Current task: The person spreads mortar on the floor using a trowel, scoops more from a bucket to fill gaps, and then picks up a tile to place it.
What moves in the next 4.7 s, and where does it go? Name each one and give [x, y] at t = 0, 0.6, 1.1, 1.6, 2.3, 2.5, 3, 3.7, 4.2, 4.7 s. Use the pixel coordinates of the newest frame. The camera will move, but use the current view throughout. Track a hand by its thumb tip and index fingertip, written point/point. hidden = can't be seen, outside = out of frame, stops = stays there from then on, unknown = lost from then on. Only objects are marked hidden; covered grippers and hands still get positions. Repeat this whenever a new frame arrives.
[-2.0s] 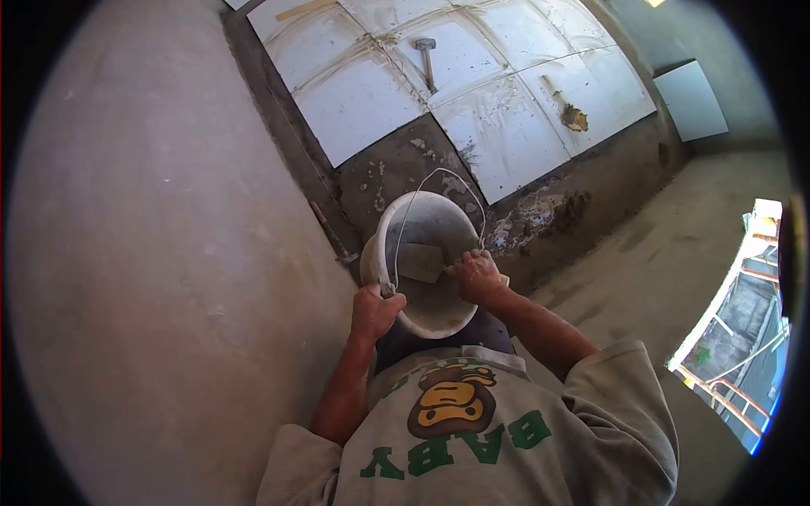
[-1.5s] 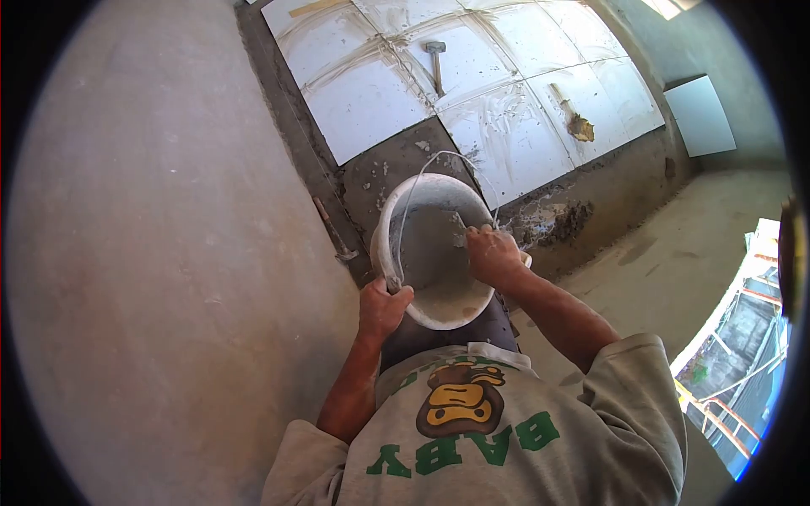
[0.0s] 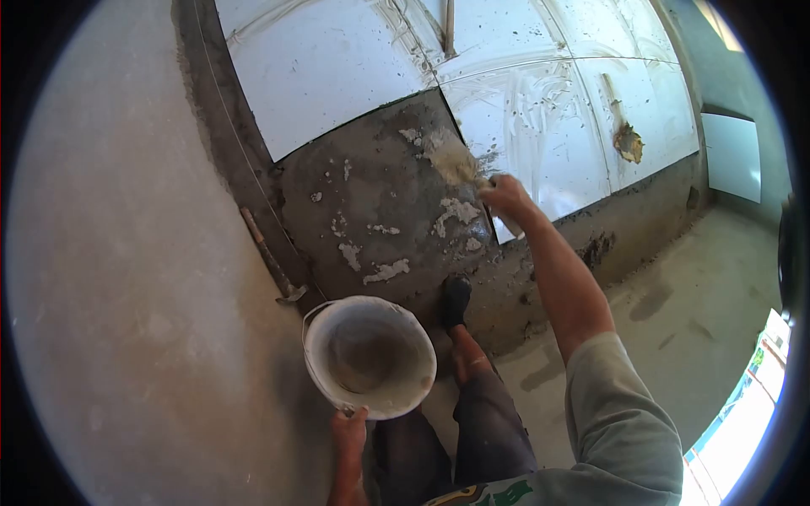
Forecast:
white plastic bucket: [370, 357] [401, 340] [390, 336] [395, 342] [360, 408] [344, 488] outside [675, 409] [759, 356] [775, 295]
trowel with wooden handle: [476, 180] [459, 128] [452, 146] [448, 143] [436, 437] [388, 484] outside [672, 414] [754, 368] [773, 306]
left hand: [363, 408]/[357, 407] [398, 390]/[395, 392] [390, 388]/[388, 386] [392, 390]/[389, 390] [342, 458]/[339, 459] outside outside [516, 434]/[492, 416] [675, 309]/[668, 313] [755, 197]/[744, 182]
right hand: [481, 192]/[488, 191] [461, 129]/[471, 137] [455, 148]/[464, 160] [451, 153]/[457, 157] [452, 463]/[464, 442] [413, 498]/[433, 476] outside [651, 446]/[647, 431] [767, 354]/[759, 354] [780, 299]/[774, 304]

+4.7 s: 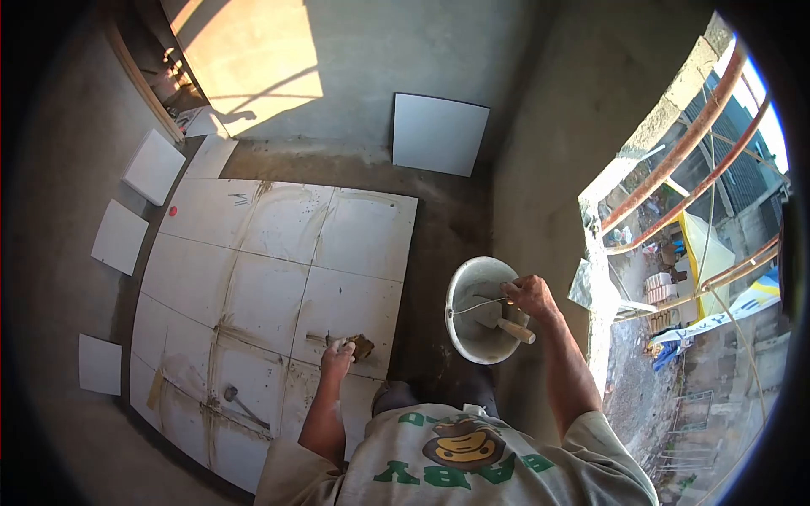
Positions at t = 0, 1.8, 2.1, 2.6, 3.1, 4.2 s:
white plastic bucket: [486, 310] [321, 88] [295, 96] [253, 128] [238, 137] [232, 138]
trowel with wooden handle: [497, 321] [325, 65] [295, 75] [254, 103] [228, 125] hidden
left hand: [349, 344]/[345, 340] [335, 164]/[341, 171] [301, 143]/[307, 148] [218, 137]/[219, 146] [204, 141]/[204, 150] [151, 159]/[151, 164]
right hand: [505, 286]/[511, 297] [309, 59]/[316, 62] [276, 72]/[283, 74] [248, 111]/[252, 112] [235, 122]/[237, 125] [196, 101]/[197, 104]

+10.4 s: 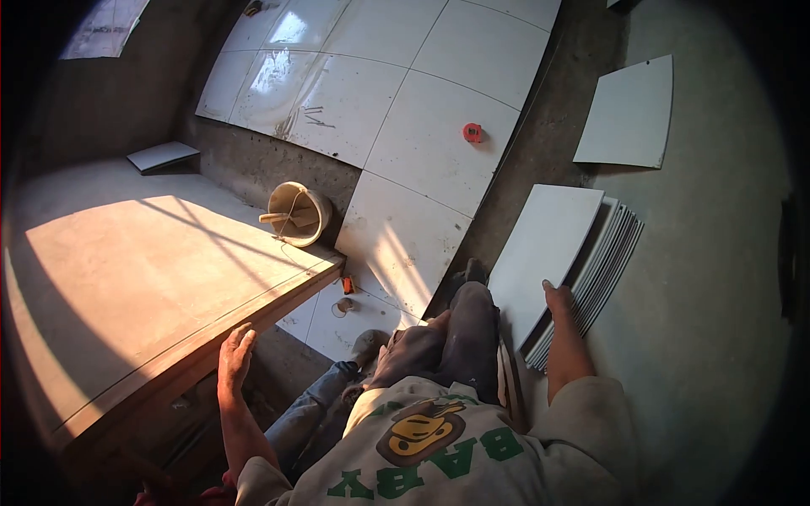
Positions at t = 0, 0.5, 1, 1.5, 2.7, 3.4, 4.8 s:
white square floor tile: [543, 258] [548, 226] [561, 213] [460, 108] [151, 100] [134, 93] outside
left hand: [251, 332]/[251, 326] [310, 302]/[308, 301] [278, 257]/[282, 260] [239, 213]/[248, 218] [142, 197]/[150, 200] [119, 153]/[124, 154] [166, 6]/[174, 12]
right hand: [544, 284]/[557, 293] [539, 276]/[544, 278] [558, 266]/[563, 270] [504, 167]/[517, 164] [148, 96]/[157, 90] [133, 94]/[139, 89] unknown

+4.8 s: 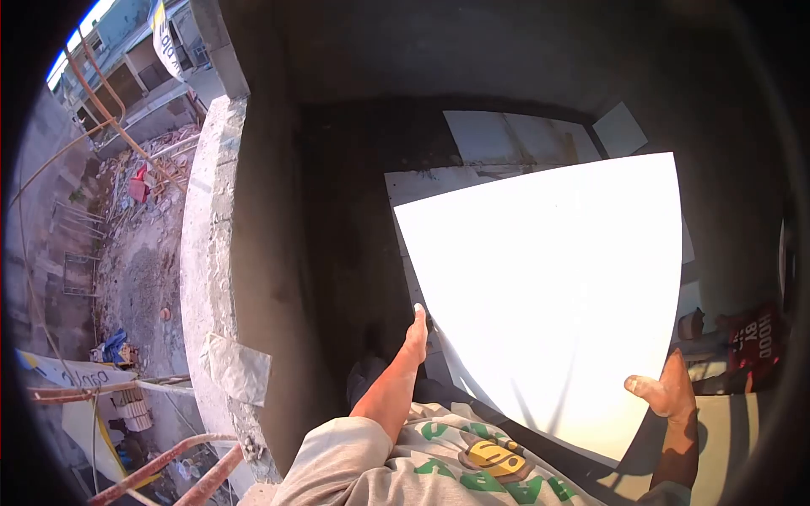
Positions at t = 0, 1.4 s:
white square floor tile: [547, 295] [443, 131]
left hand: [418, 305]/[420, 317] [372, 105]/[369, 101]
right hand: [630, 381]/[627, 358] [525, 182]/[519, 189]

